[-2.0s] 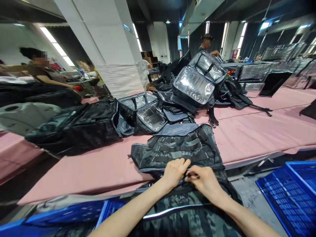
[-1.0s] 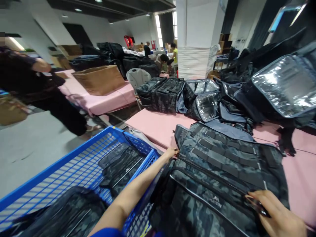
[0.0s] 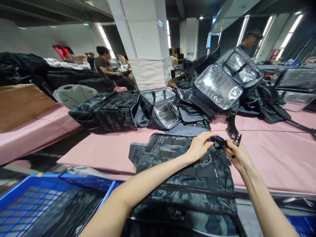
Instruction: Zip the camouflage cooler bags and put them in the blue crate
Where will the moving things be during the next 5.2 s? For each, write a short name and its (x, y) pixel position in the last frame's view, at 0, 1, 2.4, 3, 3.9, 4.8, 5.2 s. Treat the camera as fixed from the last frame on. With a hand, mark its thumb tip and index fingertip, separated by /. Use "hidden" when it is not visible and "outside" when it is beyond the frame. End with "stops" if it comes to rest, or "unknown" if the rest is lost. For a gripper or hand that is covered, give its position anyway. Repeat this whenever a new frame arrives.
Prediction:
camouflage cooler bag: (184, 188) (187, 184) (187, 186) (187, 187) (175, 176) (163, 174) (164, 173)
small black thread snips: (236, 142) (228, 148) (230, 148) (229, 154) (191, 146) (150, 148) (149, 147)
left hand: (212, 145)/(217, 138) (215, 143)/(217, 142) (216, 150)/(215, 153) (212, 151)/(214, 151) (144, 155)/(148, 145) (145, 150)/(148, 148) (146, 151)/(148, 147)
right hand: (227, 139)/(230, 146) (224, 146)/(227, 144) (219, 148)/(221, 150) (226, 154)/(228, 150) (184, 150)/(187, 144) (149, 148)/(151, 146) (150, 146)/(152, 145)

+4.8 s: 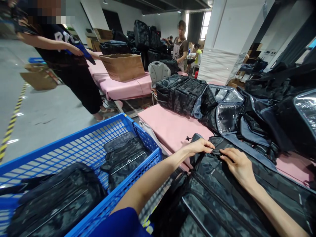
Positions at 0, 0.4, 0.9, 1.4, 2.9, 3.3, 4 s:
camouflage cooler bag: (232, 196) (233, 197) (237, 198) (239, 198) stops
small black thread snips: (221, 155) (221, 154) (226, 153) (247, 150) (246, 153) (246, 154) (252, 149)
left hand: (213, 153)/(215, 152) (213, 153)/(215, 151) (215, 153)/(216, 152) (231, 151)/(229, 149) (230, 150)/(230, 149) (231, 153)/(232, 152) (231, 150)/(231, 147)
right hand: (222, 156)/(220, 152) (225, 155)/(222, 153) (220, 150)/(220, 152) (236, 147)/(234, 149) (241, 150)/(241, 148) (246, 151)/(245, 149) (240, 148)/(234, 152)

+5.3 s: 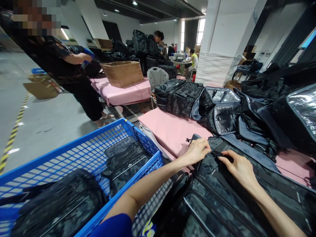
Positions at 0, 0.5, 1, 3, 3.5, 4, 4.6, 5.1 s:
camouflage cooler bag: (235, 197) (234, 197) (230, 196) (219, 186) (235, 194) (241, 166) (260, 177) (254, 180)
small black thread snips: (225, 157) (226, 156) (213, 158) (227, 134) (260, 168) outside outside outside
left hand: (210, 150)/(210, 152) (193, 136)/(196, 132) (202, 153)/(204, 153) (179, 147)/(179, 139) (172, 177)/(179, 180) (198, 102)/(201, 97) outside (299, 203)/(277, 201)
right hand: (221, 157)/(222, 155) (220, 155)/(223, 149) (218, 155)/(215, 154) (219, 136)/(225, 133) unknown

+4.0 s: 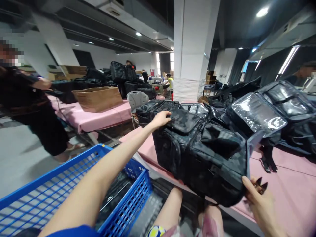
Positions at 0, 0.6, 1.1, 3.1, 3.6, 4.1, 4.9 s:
camouflage cooler bag: (200, 151) (209, 153) (206, 156) hidden hidden (198, 144) (194, 154)
small black thread snips: (259, 188) (260, 160) (253, 171) hidden hidden hidden (254, 147)
left hand: (169, 116)/(171, 112) (238, 160)/(230, 149) (220, 157)/(214, 161) unknown
right hand: (247, 179)/(250, 186) (245, 153)/(244, 153) (239, 164)/(238, 165) unknown

